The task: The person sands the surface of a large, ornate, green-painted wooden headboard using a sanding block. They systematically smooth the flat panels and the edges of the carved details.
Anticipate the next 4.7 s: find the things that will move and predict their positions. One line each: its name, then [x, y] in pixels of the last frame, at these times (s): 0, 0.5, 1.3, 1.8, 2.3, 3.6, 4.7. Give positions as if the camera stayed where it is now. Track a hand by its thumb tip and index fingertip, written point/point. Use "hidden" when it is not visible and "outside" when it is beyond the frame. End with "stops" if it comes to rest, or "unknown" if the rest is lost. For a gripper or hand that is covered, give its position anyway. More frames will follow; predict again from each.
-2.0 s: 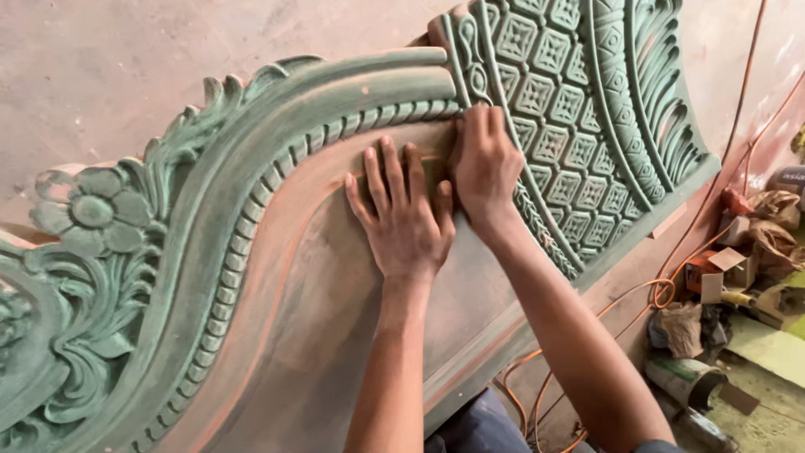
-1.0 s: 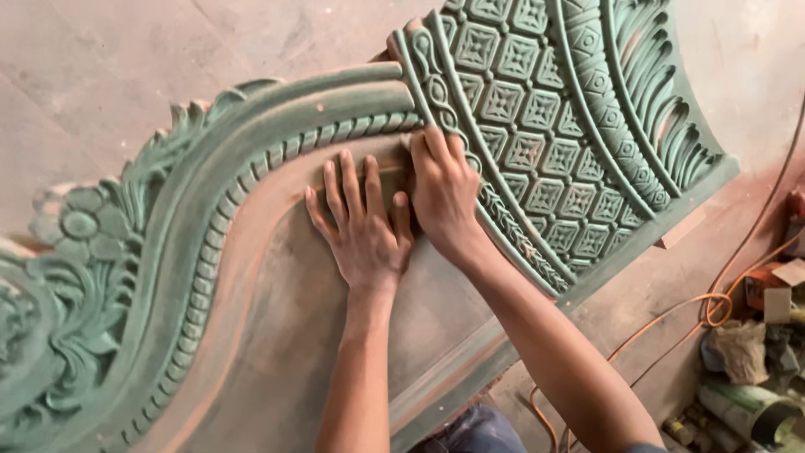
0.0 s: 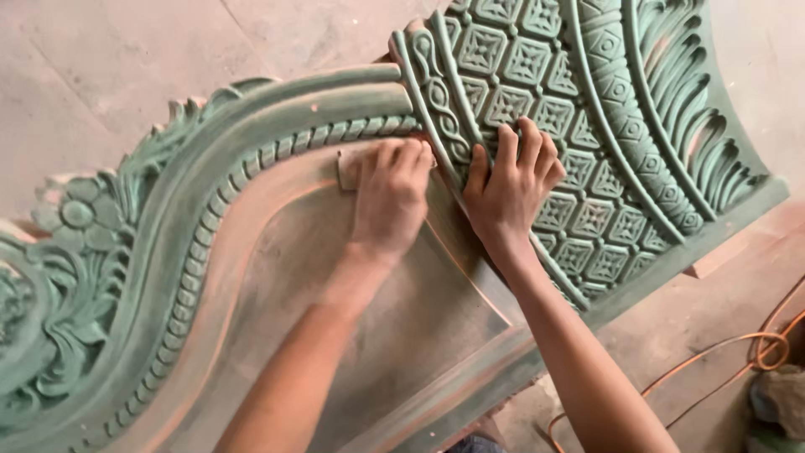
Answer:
small gray sanding block: [355, 169] [346, 160] [356, 155] [415, 233] [462, 294] [487, 340] hidden
left hand: [414, 168]/[425, 146] [413, 163]/[424, 135] [419, 178]/[427, 144] [478, 318]/[482, 297] [507, 315]/[516, 296] [500, 342]/[477, 350] [463, 361]/[445, 369]
right hand: [479, 149]/[502, 128] [479, 144]/[501, 123] [479, 148]/[502, 125] [548, 168]/[562, 138] [585, 209]/[624, 173] [580, 209]/[615, 175] unknown

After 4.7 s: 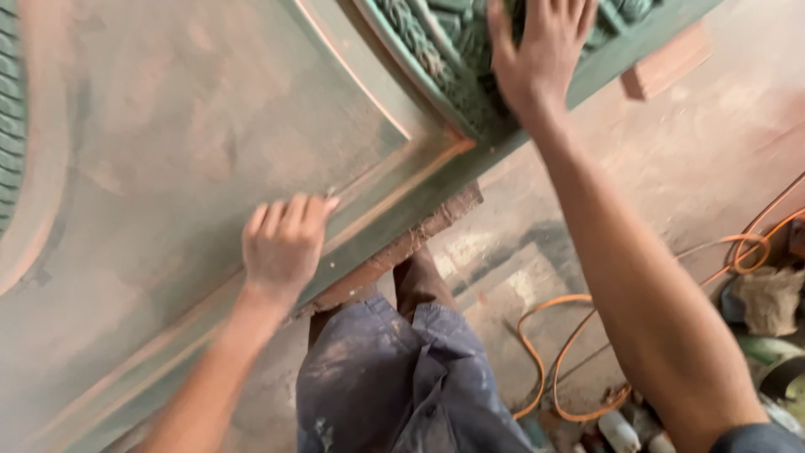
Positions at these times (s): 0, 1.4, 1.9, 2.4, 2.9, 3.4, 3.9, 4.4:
small gray sanding block: hidden [470, 161] [450, 159] [458, 166] [439, 177] [445, 174] stops
left hand: [339, 200]/[320, 212] [426, 225]/[385, 204] [424, 227]/[376, 210] stops

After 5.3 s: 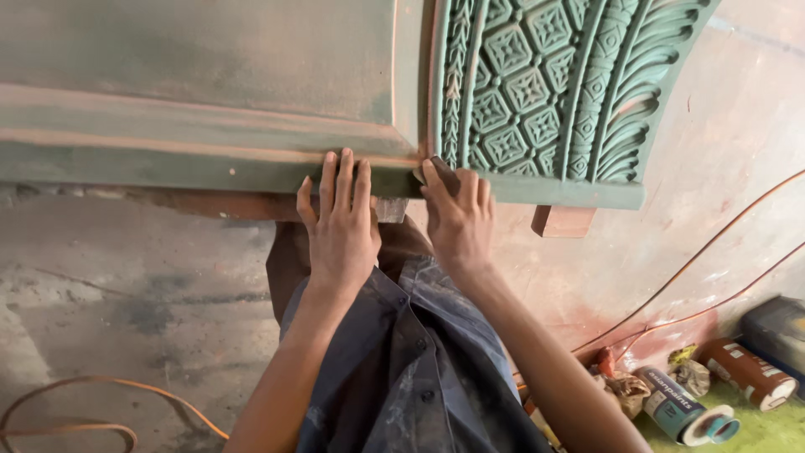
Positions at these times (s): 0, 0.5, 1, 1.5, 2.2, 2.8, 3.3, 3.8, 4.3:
small gray sanding block: [444, 175] [451, 114] hidden hidden hidden hidden hidden hidden [642, 191]
left hand: [371, 200]/[363, 164] [374, 208]/[368, 165] [322, 197]/[300, 152] [305, 202]/[274, 157] [331, 208]/[305, 154] [415, 224]/[396, 170] [434, 227]/[418, 174] [432, 225]/[418, 172] [422, 226]/[415, 176]
right hand: [424, 191]/[426, 163] [447, 147]/[427, 118] [405, 189]/[406, 151] [326, 218]/[320, 162] [326, 224]/[346, 162] [425, 214]/[459, 171] [455, 201]/[493, 161] [528, 195]/[561, 159] [589, 194]/[623, 172]

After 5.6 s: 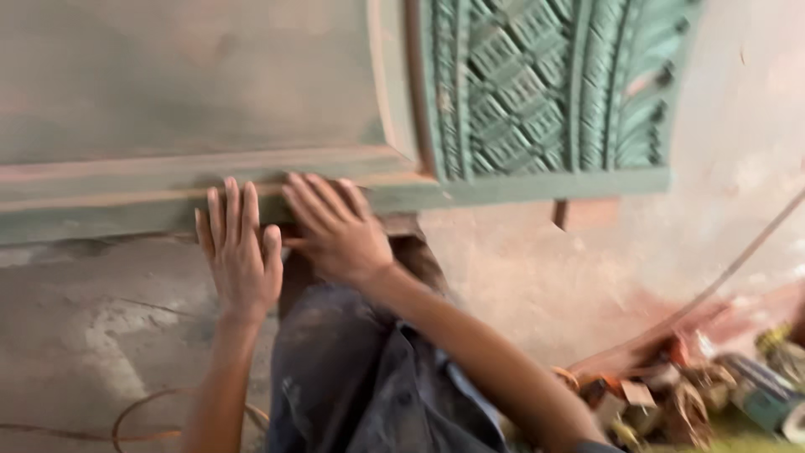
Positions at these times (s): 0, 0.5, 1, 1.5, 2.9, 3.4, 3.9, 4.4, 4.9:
small gray sanding block: hidden hidden hidden [330, 191] [595, 115] [602, 110] [597, 99] [606, 93] [605, 90]
left hand: [274, 233]/[250, 193] [62, 249]/[24, 204] [63, 236]/[27, 187] [209, 270]/[179, 212] [547, 97]/[527, 42] [546, 86]/[524, 36] [553, 78]/[526, 29] [588, 41]/outside [585, 26]/outside
right hand: [323, 244]/[318, 192] [135, 255]/[111, 192] [265, 222]/[255, 177] [315, 230]/[313, 182] [572, 141]/[590, 100] [601, 97]/[596, 110] [604, 78]/[596, 99] stops

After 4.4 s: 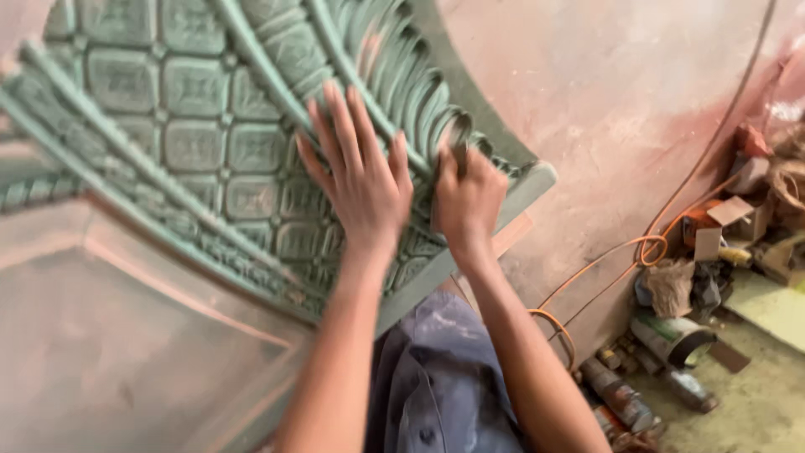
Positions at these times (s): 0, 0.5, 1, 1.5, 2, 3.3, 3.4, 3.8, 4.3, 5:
small gray sanding block: [457, 161] [453, 161] [446, 163] [450, 173] [454, 160] hidden hidden outside outside outside
left hand: [403, 147]/[357, 109] [390, 137]/[340, 101] [386, 132]/[334, 95] [387, 125]/[337, 85] [386, 130]/[337, 90] [175, 368]/[91, 361] [170, 363]/[90, 355] [181, 357]/[118, 345] [170, 351]/[107, 336] outside
right hand: [450, 153]/[457, 168] [445, 152]/[453, 170] [438, 157]/[447, 176] [441, 156]/[454, 171] [445, 149]/[455, 164] [291, 304]/[272, 267] [274, 313]/[267, 259] outside outside outside

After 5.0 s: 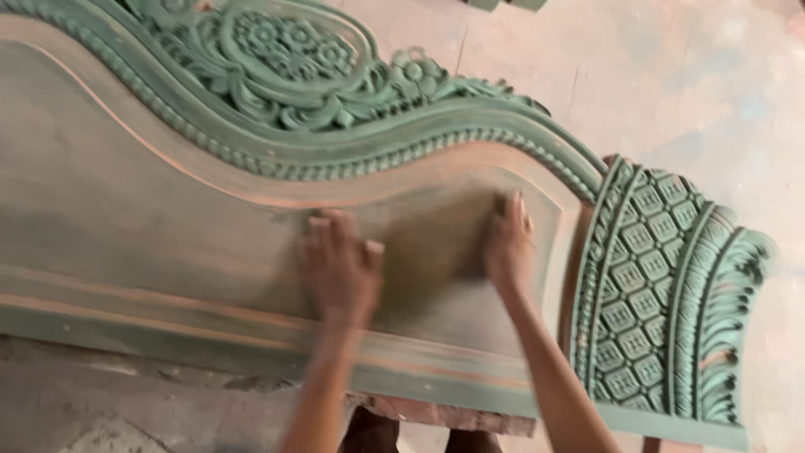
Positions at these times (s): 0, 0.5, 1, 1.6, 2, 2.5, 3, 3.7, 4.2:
small gray sanding block: [503, 205] [462, 169] hidden hidden hidden hidden hidden hidden hidden
left hand: [379, 244]/[348, 213] [262, 216]/[234, 191] [50, 312]/[17, 294] outside outside outside outside outside outside
right hand: [503, 229]/[521, 203] [406, 195]/[425, 168] [168, 383]/[156, 336] outside outside outside [18, 399]/outside outside outside

